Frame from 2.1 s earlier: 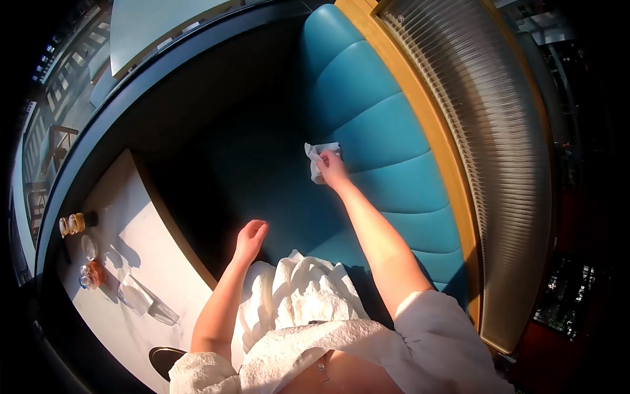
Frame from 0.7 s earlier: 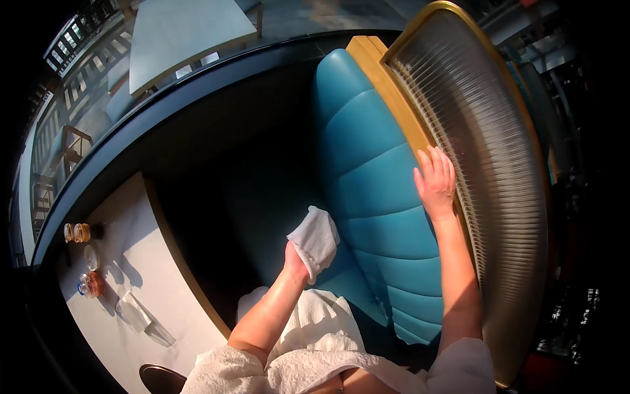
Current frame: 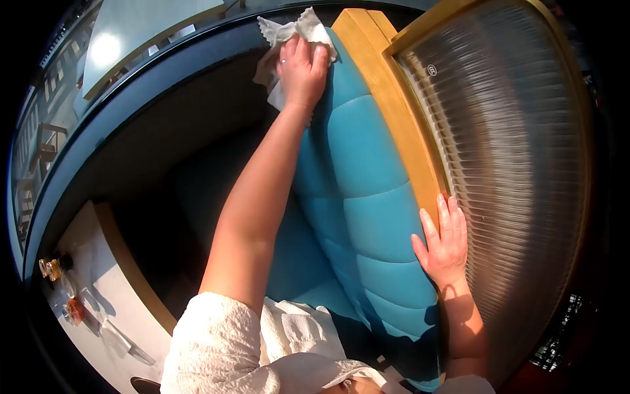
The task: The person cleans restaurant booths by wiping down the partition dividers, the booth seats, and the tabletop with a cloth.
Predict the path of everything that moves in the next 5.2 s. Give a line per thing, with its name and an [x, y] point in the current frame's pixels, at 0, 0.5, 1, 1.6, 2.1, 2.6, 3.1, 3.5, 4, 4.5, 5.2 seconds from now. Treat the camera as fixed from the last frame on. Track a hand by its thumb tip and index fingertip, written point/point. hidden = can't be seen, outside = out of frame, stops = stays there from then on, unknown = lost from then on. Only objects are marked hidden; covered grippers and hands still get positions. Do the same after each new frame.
white cleaning cloth: [293, 54] [258, 108] [271, 162] [339, 151] [294, 126] [342, 206] [318, 157] [337, 231] [404, 218] [369, 258] [347, 263]
left hand: [324, 52]/[314, 46] [271, 108]/[273, 105] [283, 159]/[282, 154] [384, 194]/[382, 172] [306, 117]/[288, 98] [376, 217]/[353, 195] [335, 164]/[331, 154] [347, 227]/[337, 220] [448, 245]/[442, 226] [385, 260]/[375, 248] [356, 260]/[348, 251]
right hand: [419, 235]/[426, 211] [411, 239]/[425, 212] [411, 239]/[425, 211] [417, 234]/[428, 211] [424, 239]/[435, 218] [438, 236]/[449, 216] [440, 236]/[450, 215] [445, 229]/[452, 209] [457, 235]/[460, 216] [448, 314]/[457, 310] [446, 317]/[459, 296]

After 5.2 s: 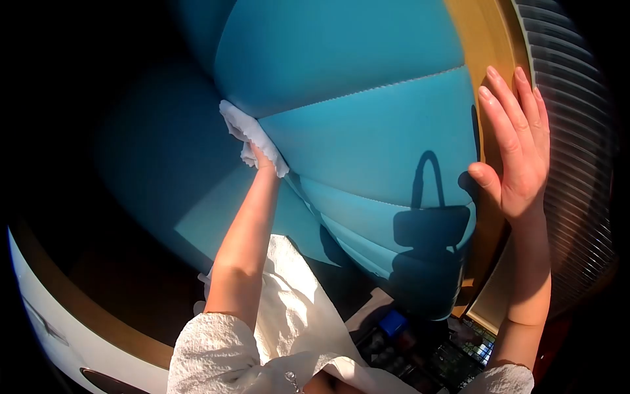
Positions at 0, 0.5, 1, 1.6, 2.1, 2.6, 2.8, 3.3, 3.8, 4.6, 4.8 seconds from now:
white cleaning cloth: [251, 136] [387, 80] [272, 148] [427, 178] [294, 157] [270, 145] [282, 161] [450, 203] [330, 210] [458, 273] [364, 250]
left hand: [261, 124]/[249, 118] [468, 160]/[453, 135] [289, 157]/[279, 146] [462, 231]/[467, 202] [312, 157]/[287, 137] [285, 147]/[274, 139] [304, 170]/[289, 161] [492, 249]/[497, 225] [349, 215]/[338, 203] [467, 293]/[470, 285] [394, 258]/[390, 245]
right hand: [468, 162]/[483, 91] [494, 167]/[514, 97] [486, 160]/[500, 93] [496, 129]/[525, 75] [481, 255]/[492, 251] [485, 292]/[504, 261] [482, 286]/[501, 251] [484, 290]/[508, 263] [484, 291]/[505, 269] [485, 305]/[500, 293] [462, 324]/[473, 326]

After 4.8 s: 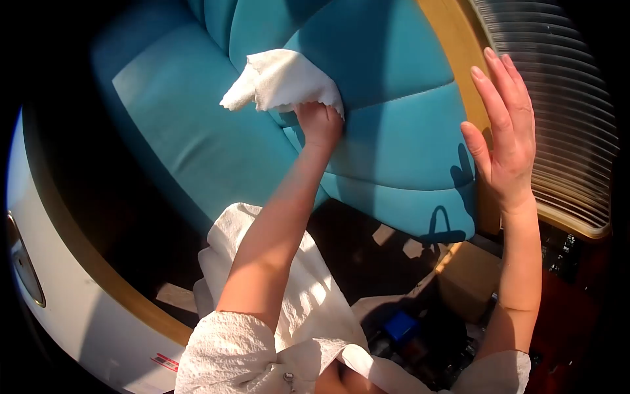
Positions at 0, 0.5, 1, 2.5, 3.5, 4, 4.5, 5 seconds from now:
white cleaning cloth: [285, 83] [326, 174] [374, 97] [414, 187] [386, 214] [359, 215] [477, 220] [367, 190]
left hand: [334, 100]/[327, 88] [339, 173]/[337, 167] [405, 113]/[386, 78] [420, 243]/[429, 233] [472, 196]/[492, 163] [437, 179]/[437, 153] [467, 199]/[477, 153] [431, 181]/[434, 152]
right hand: [468, 112]/[477, 64] [473, 169]/[488, 127] [459, 170]/[483, 125] [427, 257]/[428, 242] [401, 206]/[398, 195] [386, 198]/[375, 189] [490, 208]/[495, 193] [384, 177]/[379, 173]

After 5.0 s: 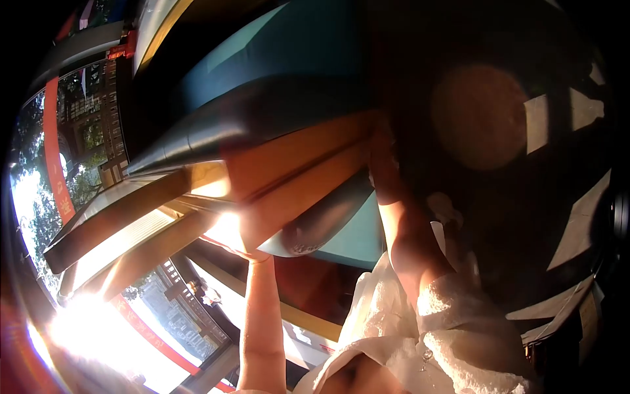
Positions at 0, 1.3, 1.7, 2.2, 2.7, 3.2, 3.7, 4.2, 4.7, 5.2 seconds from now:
white cleaning cloth: [375, 158] [376, 216] [361, 230] [357, 216] [316, 198] [318, 225] [314, 201] [332, 251] [280, 225] [286, 191]
left hand: [248, 223]/[231, 208] [241, 235]/[217, 223] [214, 196]/[188, 188] [301, 298]/[287, 293] [291, 311]/[279, 308] [274, 303]/[263, 303] [274, 305]/[264, 304] [276, 308]/[266, 306] [278, 309]/[267, 306] [281, 311]/[270, 307]
right hand: [375, 128]/[380, 121] [381, 188]/[375, 196] [374, 209]/[372, 211] [354, 220]/[358, 205] [317, 204]/[311, 189] [323, 230]/[312, 226] [319, 204]/[308, 200] [336, 248]/[329, 251] [282, 226]/[275, 222] [276, 191]/[271, 182]

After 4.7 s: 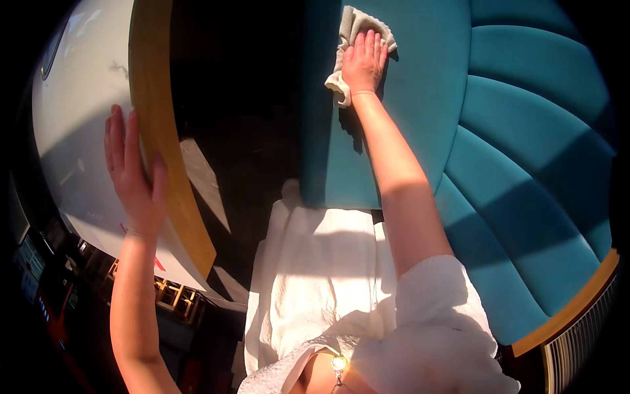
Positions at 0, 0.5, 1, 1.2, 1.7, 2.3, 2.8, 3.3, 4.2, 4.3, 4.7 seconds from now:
white cleaning cloth: [359, 47] [428, 99] [392, 44] [448, 62] outside outside outside outside hidden hidden hidden
left hand: [151, 152]/[135, 109] [148, 161]/[136, 113] [147, 161]/[134, 113] [149, 160]/[134, 112] [162, 178]/[143, 132] unknown
right hand: [355, 51]/[368, 38] [432, 78]/[448, 78] [358, 41]/[368, 25] [417, 42]/[446, 41] outside outside outside outside unknown

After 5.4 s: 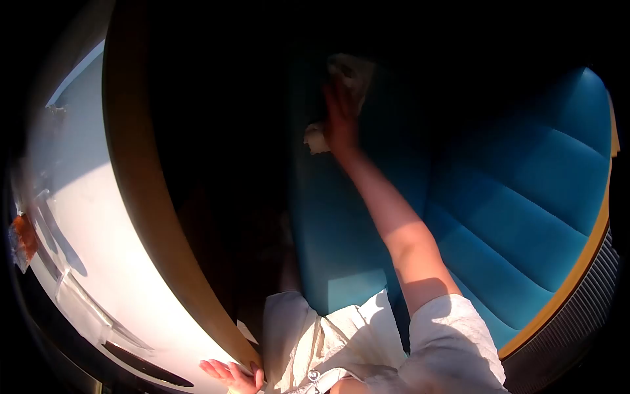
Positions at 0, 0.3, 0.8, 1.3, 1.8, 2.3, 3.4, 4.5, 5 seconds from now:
white cleaning cloth: [343, 94] [407, 76] [282, 92] [299, 208] [299, 236] [314, 274] [318, 322] outside [255, 387]
left hand: [255, 370]/[227, 361] [257, 371]/[228, 363] [250, 369]/[228, 362] [244, 365]/[225, 356] [241, 361]/[227, 361] [297, 389]/[285, 388] [292, 388]/[279, 390] outside outside
right hand: [331, 107]/[338, 82] [407, 78]/[418, 71] [277, 78]/[269, 60] [304, 220]/[292, 212] [297, 249]/[290, 243] [315, 279]/[304, 273] [316, 328]/[310, 325] outside [239, 384]/[242, 380]

